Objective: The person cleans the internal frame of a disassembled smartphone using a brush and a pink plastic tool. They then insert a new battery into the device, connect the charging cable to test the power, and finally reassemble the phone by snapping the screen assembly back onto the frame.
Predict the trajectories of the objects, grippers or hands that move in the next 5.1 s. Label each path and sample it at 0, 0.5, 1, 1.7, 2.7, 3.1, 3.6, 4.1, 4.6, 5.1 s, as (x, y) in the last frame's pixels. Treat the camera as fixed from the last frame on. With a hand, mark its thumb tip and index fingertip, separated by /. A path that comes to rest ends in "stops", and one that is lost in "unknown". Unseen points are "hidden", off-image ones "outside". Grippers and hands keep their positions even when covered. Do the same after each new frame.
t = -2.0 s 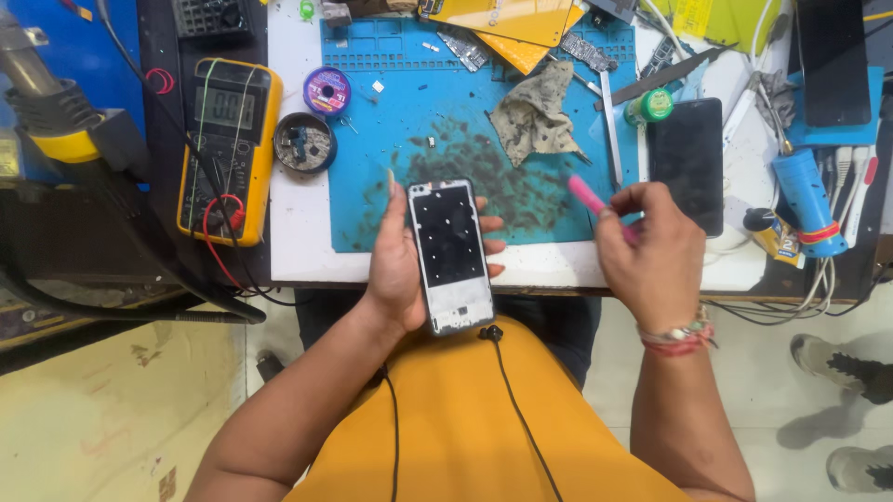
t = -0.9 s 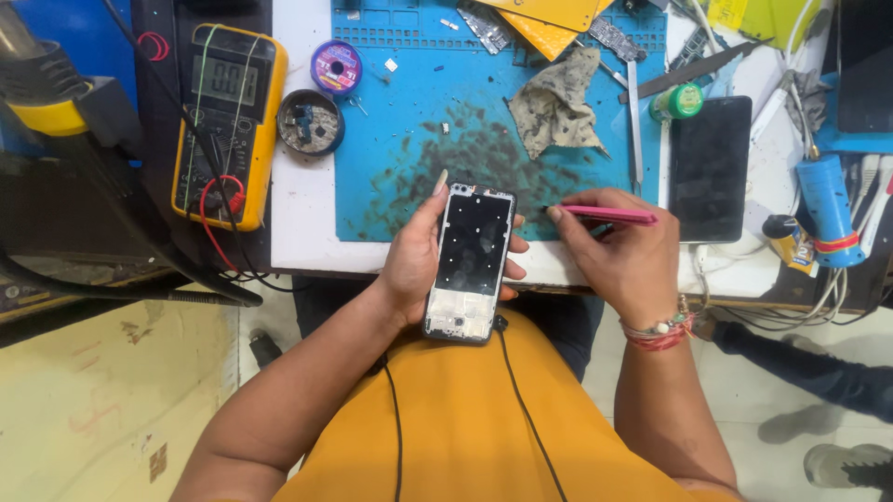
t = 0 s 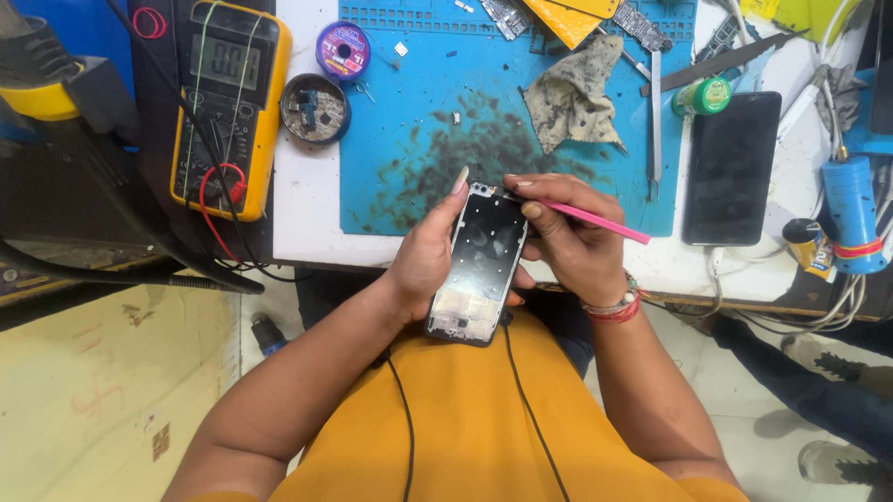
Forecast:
pink utility knife: (589, 218) (610, 218) (606, 217) (609, 220) (597, 216) (595, 196) (595, 209) (596, 196) (584, 214) (576, 217)
right hand: (526, 207)/(522, 190) (546, 208)/(540, 191) (540, 209)/(538, 192) (538, 208)/(538, 192) (530, 204)/(525, 187) (545, 194)/(536, 178) (536, 201)/(527, 186) (544, 194)/(534, 177) (521, 205)/(515, 188) (511, 202)/(508, 185)

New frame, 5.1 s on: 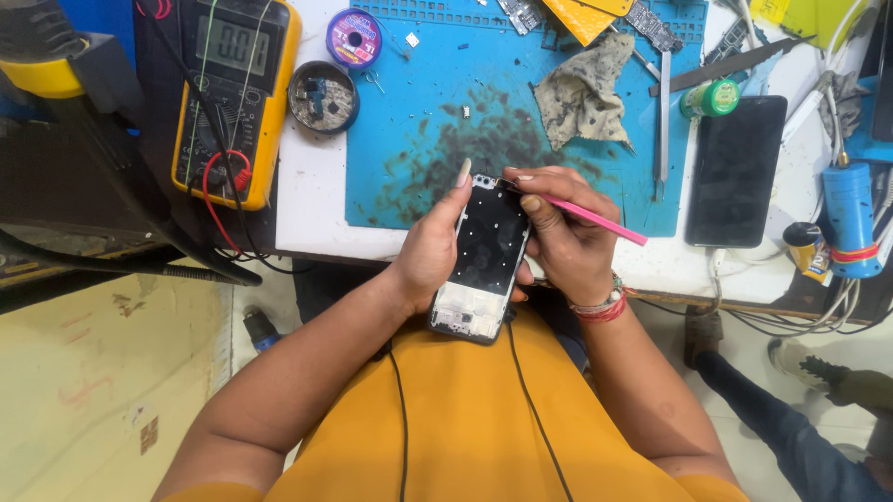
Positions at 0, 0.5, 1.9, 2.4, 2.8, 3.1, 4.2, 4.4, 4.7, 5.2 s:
disassembled smartphone frame: (481, 258) (479, 258) (552, 193) (517, 202) (507, 199) (506, 199) (507, 196) (507, 196) (507, 196) (516, 196)
pink utility knife: (587, 216) (576, 211) (682, 231) hidden hidden hidden hidden hidden hidden hidden
left hand: (457, 169)/(524, 212) (458, 169)/(524, 216) (548, 233)/(518, 112) (476, 247)/(439, 153) (472, 242)/(439, 171) (472, 245)/(440, 175) (471, 240)/(444, 174) (472, 240)/(443, 176) (466, 239)/(445, 173) (461, 236)/(446, 176)
right hand: (521, 199)/(520, 181) (511, 197)/(508, 177) (681, 216)/(714, 163) (494, 195)/(490, 179) (466, 172)/(466, 161) (468, 173)/(465, 160) (466, 173)/(462, 160) (467, 193)/(458, 180) (463, 195)/(457, 182) (456, 220)/(454, 207)

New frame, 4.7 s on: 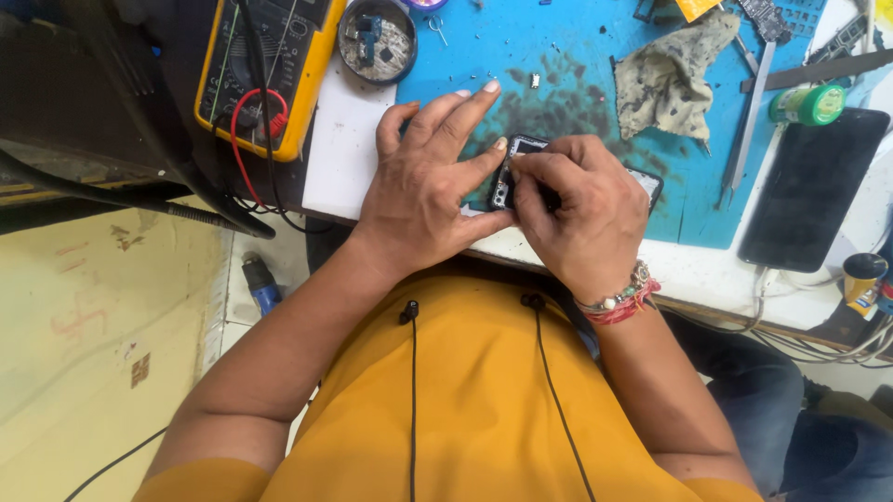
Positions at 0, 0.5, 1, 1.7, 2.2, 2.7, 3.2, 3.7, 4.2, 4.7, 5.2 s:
disassembled smartphone frame: (565, 184) (574, 186) (575, 187) (578, 188) (581, 190) (582, 193) (573, 200) (575, 199) (573, 210) (570, 202) (578, 202)
right hand: (522, 177)/(519, 162) (509, 204)/(512, 189) (514, 194)/(518, 177) (515, 195)/(519, 177) (512, 200)/(517, 182) (510, 207)/(508, 196) (520, 215)/(513, 202) (520, 216)/(513, 203) (574, 95)/(559, 74) (542, 15)/outside (600, 131)/(610, 105)

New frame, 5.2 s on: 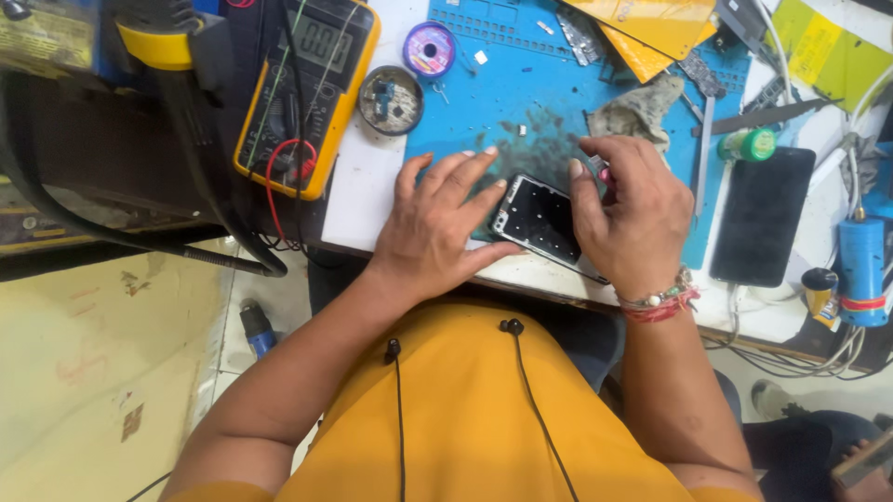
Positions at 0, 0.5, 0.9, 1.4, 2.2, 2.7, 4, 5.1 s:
disassembled smartphone frame: (564, 231) (564, 231) (565, 240) (596, 206) (601, 200) (601, 200) (601, 200) (524, 211)
pink utility knife: (604, 176) (637, 157) (658, 208) stops
left hand: (515, 253)/(497, 186) (510, 249)/(485, 170) (509, 248)/(489, 179) (448, 288)/(424, 298) (479, 309)/(499, 292) (493, 302)/(512, 289) (505, 318)/(509, 311) (522, 153)/(546, 143)
right hand: (579, 168)/(585, 147) (620, 159)/(648, 117) (561, 285)/(597, 238) (575, 250)/(625, 225) (543, 308)/(534, 290) (552, 317)/(527, 292) (586, 261)/(607, 228) (626, 268)/(642, 236)

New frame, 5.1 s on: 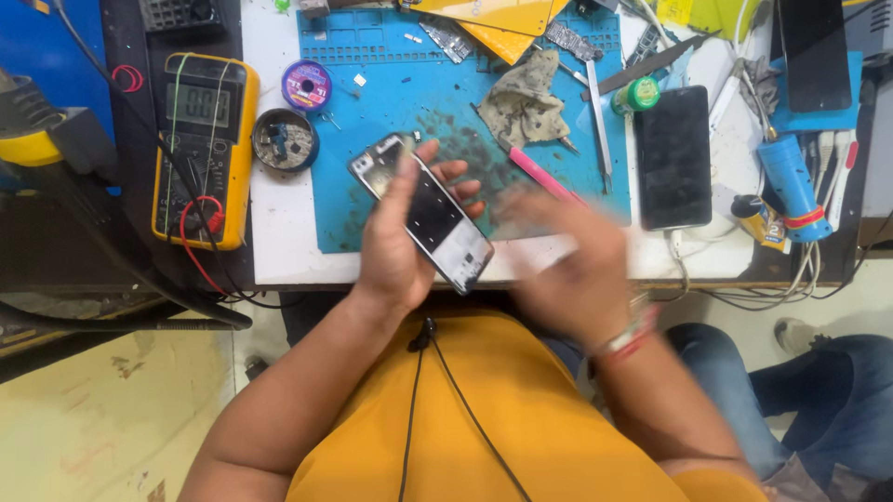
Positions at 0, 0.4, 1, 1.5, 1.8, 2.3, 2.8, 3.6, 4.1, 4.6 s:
disassembled smartphone frame: (423, 213) (407, 217) (410, 216) (412, 224) (411, 217) (407, 216) (384, 211) (352, 184) (399, 204) (395, 223)
white toothbrush: (724, 102) (714, 95) (690, 131) (427, 201) (404, 235) (400, 244) (449, 306) (453, 292) (465, 216) (444, 206)
left hand: (399, 160)/(438, 144) (313, 176)/(432, 150) (323, 180)/(428, 138) (340, 193)/(431, 147) (332, 195)/(429, 144) (330, 193)/(424, 140) (294, 175)/(396, 132) (242, 164)/(356, 104) (300, 182)/(414, 133) (309, 196)/(411, 142)
right hand: (525, 245)/(527, 211) (714, 79)/(730, 90) (695, 135)/(694, 118) (448, 233)/(429, 198) (446, 245)/(409, 204) (442, 274)/(409, 238) (486, 329)/(447, 296) (489, 299)/(464, 276) (488, 256)/(471, 218) (469, 242)/(445, 200)

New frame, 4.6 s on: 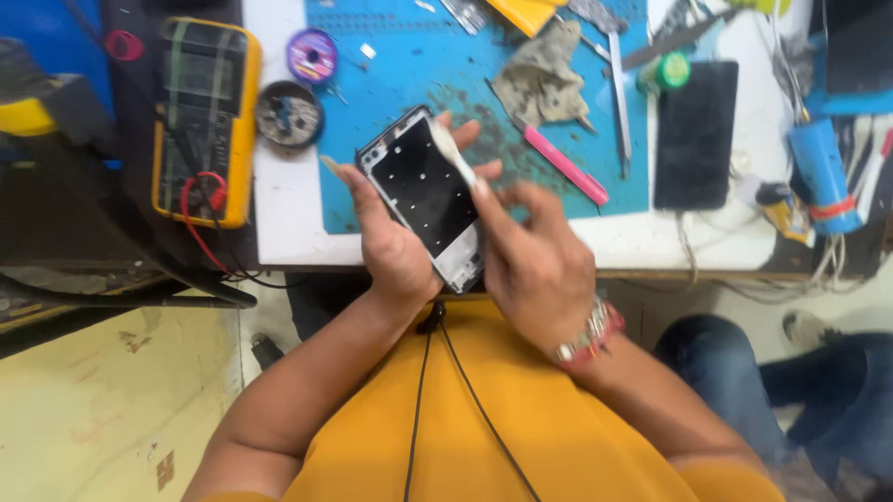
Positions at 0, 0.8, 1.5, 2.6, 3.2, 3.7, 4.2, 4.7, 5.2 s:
disassembled smartphone frame: (426, 199) (452, 219) (446, 218) (419, 196) (422, 199) (425, 197) (431, 201) stops
white toothbrush: (476, 184) (553, 141) (594, 106) (609, 129) stops
left hand: (340, 169)/(444, 119) (373, 163)/(483, 144) (365, 167)/(475, 148) (436, 185)/(416, 171) (439, 186)/(417, 168) (439, 186)/(417, 172) stops
right hand: (499, 224)/(478, 177) (557, 187)/(555, 148) (594, 145)/(590, 111) (494, 166)/(475, 146) (459, 219)/(451, 205) (482, 171)/(475, 156) (481, 175)/(477, 159) (447, 234)/(450, 223) (480, 167)/(473, 150)

